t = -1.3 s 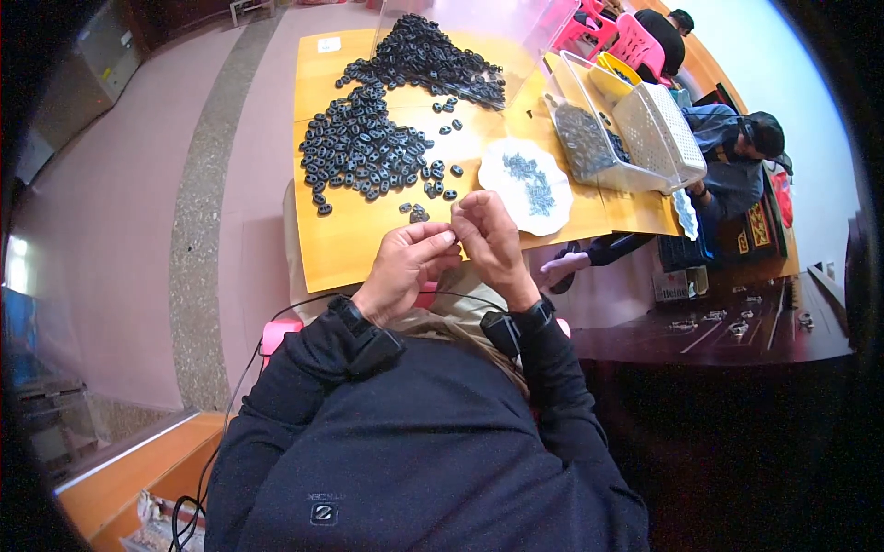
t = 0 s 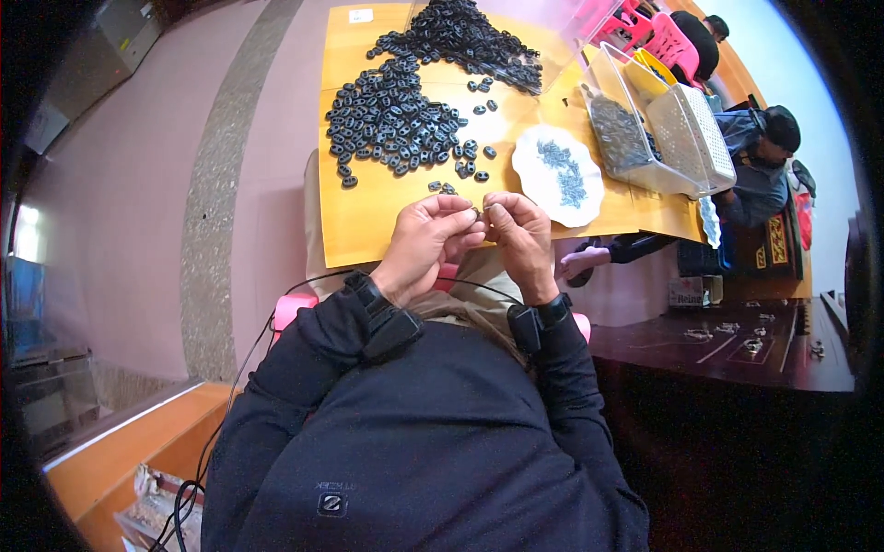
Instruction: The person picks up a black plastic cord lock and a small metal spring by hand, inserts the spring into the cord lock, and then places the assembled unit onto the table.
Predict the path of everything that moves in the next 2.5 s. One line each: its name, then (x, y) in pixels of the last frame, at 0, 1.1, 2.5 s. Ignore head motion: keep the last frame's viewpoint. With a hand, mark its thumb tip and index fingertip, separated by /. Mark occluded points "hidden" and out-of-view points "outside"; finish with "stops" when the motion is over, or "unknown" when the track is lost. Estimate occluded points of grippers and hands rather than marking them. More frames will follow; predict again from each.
right hand: (496, 207)/(487, 201) (483, 215)/(476, 211) (481, 213)/(472, 212)

